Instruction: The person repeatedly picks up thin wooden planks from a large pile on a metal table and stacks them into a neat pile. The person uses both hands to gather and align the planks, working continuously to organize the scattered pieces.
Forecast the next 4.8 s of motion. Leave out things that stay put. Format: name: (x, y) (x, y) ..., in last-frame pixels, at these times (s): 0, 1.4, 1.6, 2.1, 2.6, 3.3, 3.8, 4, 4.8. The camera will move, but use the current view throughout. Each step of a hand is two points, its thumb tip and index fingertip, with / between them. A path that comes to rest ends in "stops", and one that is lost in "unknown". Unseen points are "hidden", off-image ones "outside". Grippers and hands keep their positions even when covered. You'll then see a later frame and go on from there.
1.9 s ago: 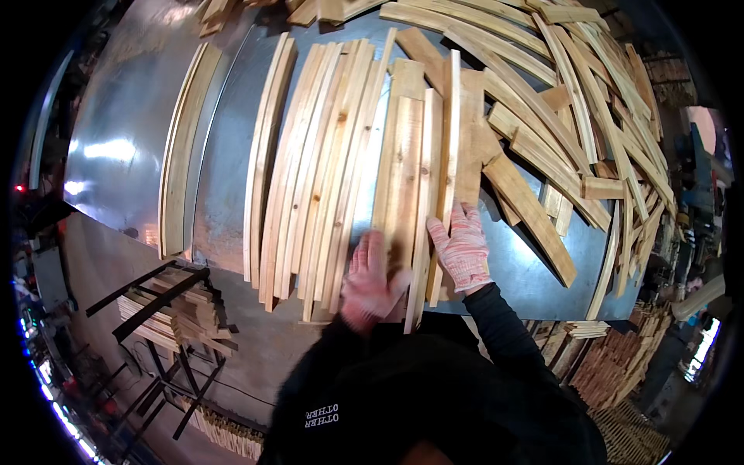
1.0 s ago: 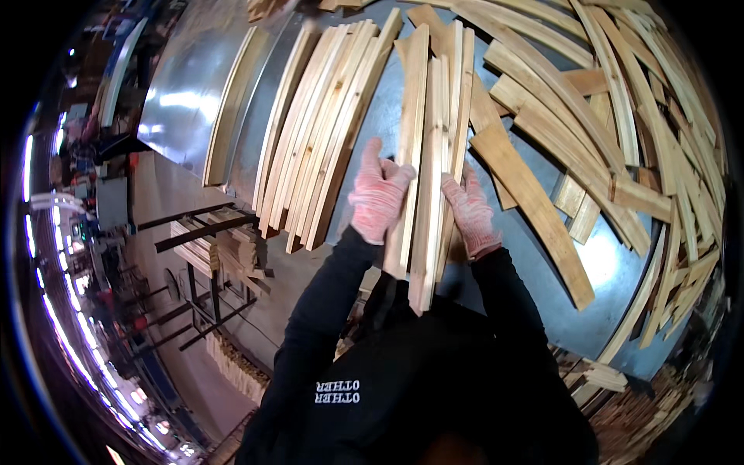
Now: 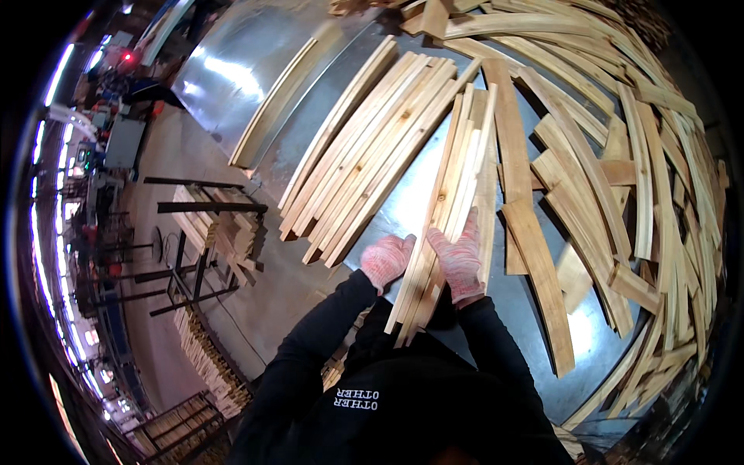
bundle of pale planks: (451, 198) (257, 111) stops
small bunch of curved planks: (277, 99) (244, 77) (192, 114) (202, 131) (171, 124) (242, 87) (246, 98) (246, 98) hidden
golden curved plank: (543, 281) (543, 281) (543, 281) (543, 281) (543, 281) (543, 281) (543, 281) (543, 281) (393, 180)
tan curved plank: (513, 151) hidden hidden hidden hidden hidden (489, 118) (493, 146) (474, 175)
left hand: (411, 247)/(405, 247) (217, 118)/(216, 119) (182, 153)/(191, 154) (192, 172)/(208, 173) (167, 159)/(171, 159) (212, 142)/(204, 124) (215, 130)/(199, 109) (310, 190)/(317, 168) (398, 214)/(403, 212)
right hand: (431, 229)/(467, 210) (262, 115)/(278, 111) (295, 19)/(309, 9) (285, 25)/(290, 14) outside (286, 75)/(295, 77) (474, 184)/(516, 176) (472, 250)/(525, 220) (462, 249)/(462, 224)

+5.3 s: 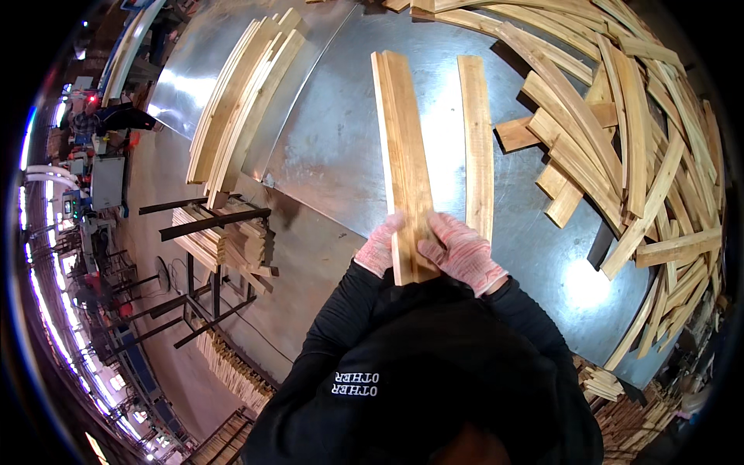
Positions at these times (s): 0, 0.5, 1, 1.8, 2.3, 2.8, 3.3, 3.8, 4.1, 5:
golden curved plank: (402, 169) outside hidden hidden hidden hidden hidden hidden hidden hidden
tan curved plank: (409, 165) outside hidden hidden hidden hidden hidden hidden hidden hidden
pale knotty plank: (478, 151) (478, 154) (470, 133) (451, 137) (361, 137) stops
light tan plank: hidden hidden hidden hidden (579, 121) (508, 135) (486, 157) (432, 135) (435, 149) (479, 142)
reddish tan plank: hidden hidden hidden hidden hidden (574, 182) (537, 170) (498, 145) (498, 145) (541, 146)
bunch of pale curved planks: hidden hidden hidden (551, 118) (551, 118) (560, 145) (566, 170) (534, 163) (552, 132) (510, 135)
left hand: (395, 211)/(423, 215) (361, 6)/(380, 20) (469, 155)/(483, 160) (441, 174)/(432, 171) (433, 190)/(417, 162) (518, 196)/(509, 196) (501, 222)/(499, 206) (446, 182)/(435, 188) (446, 204)/(438, 197) (492, 159)/(498, 161)
right hand: (432, 234)/(447, 202) (465, 211)/(501, 181) (507, 164)/(512, 140) (578, 135)/(601, 110) (597, 198)/(624, 176) (570, 141)/(569, 150) (583, 213)/(610, 187) (570, 234)/(578, 188) (539, 166)/(548, 147) (531, 177)/(516, 177)

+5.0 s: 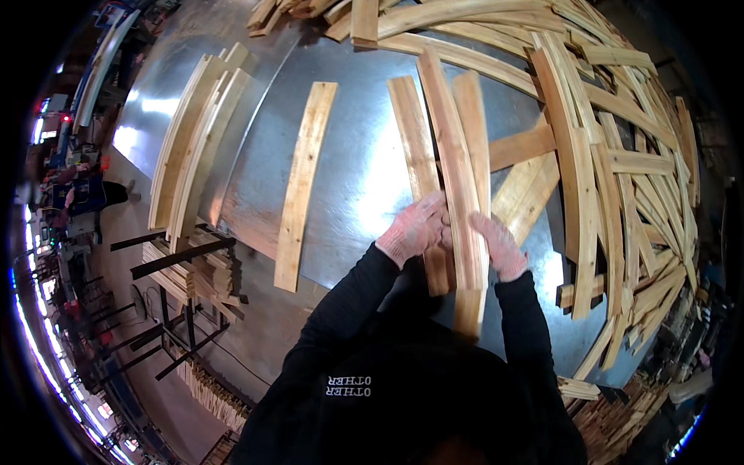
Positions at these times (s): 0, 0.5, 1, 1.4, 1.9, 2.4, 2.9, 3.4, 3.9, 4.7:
light tan plank: (421, 180) (421, 180) (422, 165) (403, 181) (417, 183) (419, 185) hidden hidden hidden hidden
reddish tan plank: (474, 198) (490, 219) (364, 203) (402, 207) (419, 211) (433, 215) (431, 193) (411, 178) (398, 162) hidden
bunch of pale curved planks: (456, 169) (419, 179) (358, 199) (392, 208) (410, 210) (430, 215) (435, 209) (425, 210) (421, 193) (375, 163)
orange-brown plank: (561, 145) (561, 145) (561, 145) (561, 145) (545, 135) (510, 169) (471, 214) (438, 223) (432, 182) hidden
cream plank with knots: hidden hidden hidden (572, 187) (587, 178) (566, 211) (566, 211) (448, 201) (409, 197) hidden
left hand: (434, 198)/(442, 197) (429, 208)/(413, 193) (380, 235)/(371, 222) (421, 226)/(411, 214) (430, 235)/(419, 221) (426, 227)/(418, 219) (438, 219)/(431, 211) (416, 221)/(412, 215) (409, 226)/(396, 214) (381, 234)/(339, 193)
right hand: (474, 217)/(460, 213) (487, 186)/(465, 193) (422, 254)/(450, 219) (531, 207)/(564, 195) (558, 200)/(574, 193) (477, 208)/(499, 190) (461, 244)/(466, 221) (441, 246)/(470, 214) (567, 147)/(571, 144) (410, 204)/(407, 196)

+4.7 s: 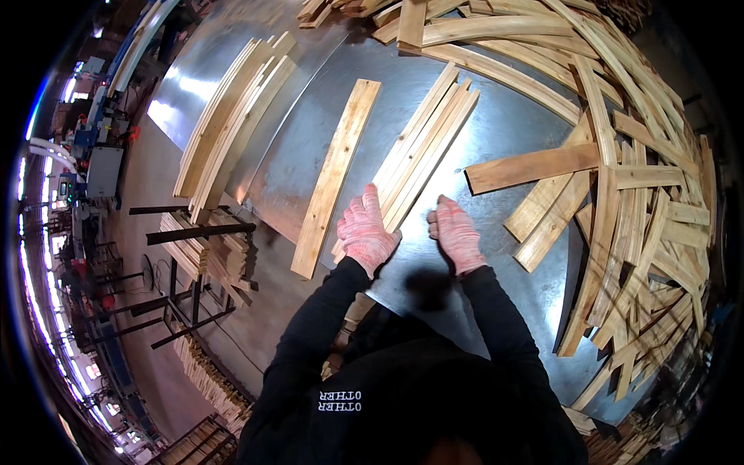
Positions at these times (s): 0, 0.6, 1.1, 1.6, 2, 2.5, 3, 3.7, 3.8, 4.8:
bunch of pale curved planks: (409, 157) (431, 172) (350, 148) (257, 125) (250, 136) stops
brown curved plank: hidden hidden hidden (571, 229) (476, 215) (475, 216) (479, 215) (483, 201) (476, 200) (450, 200)
honey-colored plank: hidden hidden hidden (642, 244) (608, 204) (588, 153) (513, 234) (515, 240) (513, 241) (472, 217)
long pale curved plank: hidden hidden hidden hidden hidden hidden (620, 243) (587, 201) (587, 198) (535, 174)
left hand: (404, 233)/(367, 187) (422, 235)/(391, 210) (334, 212)/(297, 170) (239, 175)/(224, 156) (480, 241)/(489, 242) (499, 247)/(496, 239) (500, 235)/(500, 225) (499, 240)/(495, 216) (497, 239)/(491, 211) (421, 214)/(430, 205)
right hand: (435, 209)/(432, 201) (425, 245)/(438, 223) (448, 258)/(447, 246) (555, 246)/(587, 244) (558, 224)/(573, 202) (592, 217)/(618, 189) (586, 248)/(613, 235) (592, 291)/(621, 259) (586, 292)/(612, 261) (515, 258)/(552, 236)

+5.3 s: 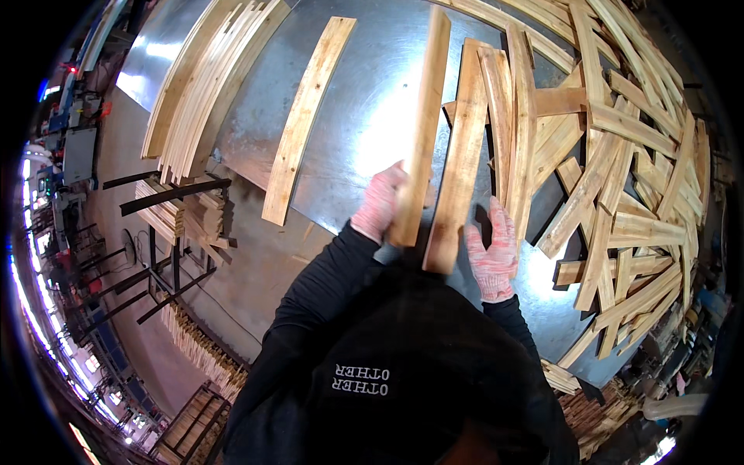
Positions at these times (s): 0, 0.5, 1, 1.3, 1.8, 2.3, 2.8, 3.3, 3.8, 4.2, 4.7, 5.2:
brown curved plank: (423, 128) (402, 137) outside outside hidden hidden hidden hidden hidden hidden hidden hidden
honey-colored plank: (460, 157) (458, 155) (456, 144) (465, 126) (426, 86) (435, 107) (426, 108) (438, 110) (385, 133) (397, 135) (423, 124) (419, 99)
long pale curved plank: (522, 134) (522, 134) (522, 134) (522, 134) (522, 134) (512, 100) (697, 130) hidden hidden hidden hidden hidden
thick bundle of curved planks: hidden hidden hidden hidden hidden hidden hidden hidden (457, 141) (424, 133) (418, 118) (400, 112)
left hand: (406, 170)/(424, 162) (391, 201)/(410, 188) (351, 28)/(345, 26) outside (429, 108)/(399, 78) (450, 137)/(440, 114) (435, 139)/(427, 118) (449, 142)/(438, 123) (380, 157)/(379, 151) (399, 200)/(393, 173) (396, 179)/(394, 159) (408, 177)/(398, 153)
right hand: (470, 227)/(498, 197) (445, 194)/(461, 182) (450, 198)/(461, 190) (446, 202)/(457, 201) (428, 138)/(454, 120) (477, 193)/(528, 182) (690, 170)/(695, 188) (457, 191)/(504, 167) (427, 167)/(469, 150) (480, 83)/(538, 111) (397, 156)/(444, 136) (532, 155)/(570, 155)

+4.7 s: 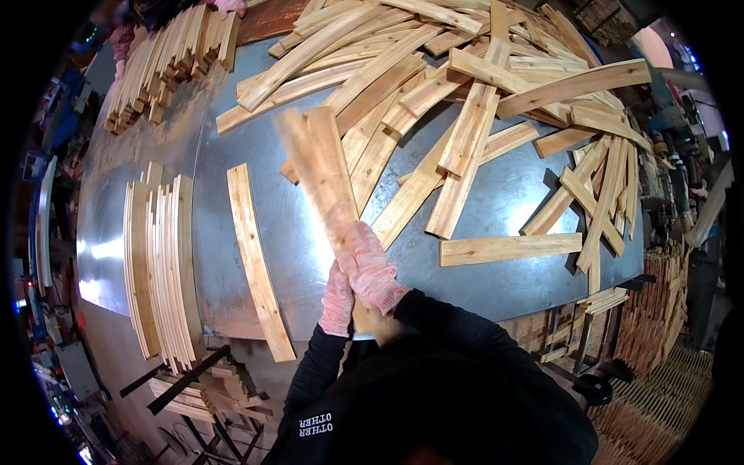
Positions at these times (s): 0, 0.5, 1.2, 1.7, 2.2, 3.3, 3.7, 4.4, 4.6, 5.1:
pale knotty plank: (255, 264) (255, 264) (255, 264) (255, 264) (255, 264) (255, 264) (255, 264) (260, 234) (271, 215) (274, 266)
honey-colored plank: (343, 215) (326, 200) stops
thick bundle of curved planks: (335, 215) (319, 219) (292, 198) (398, 180) (315, 179) (271, 260) (236, 259) (235, 265) (239, 253) (235, 253)
left hand: (352, 270)/(340, 256) (359, 263)/(340, 251) (331, 248)/(316, 235) (415, 225)/(384, 223) (333, 234)/(289, 229) (259, 300)/(281, 270) (240, 297)/(247, 280) (225, 284)/(240, 273) (227, 278)/(246, 266) (222, 273)/(247, 254)
right hand: (339, 255)/(361, 216) (433, 176)/(459, 150) (439, 152)/(434, 131) (424, 247)/(439, 203) (363, 222)/(372, 187) (306, 277)/(294, 254) (243, 291)/(254, 248) (257, 266)/(262, 246) (280, 248)/(281, 235) (266, 154)/(265, 116)

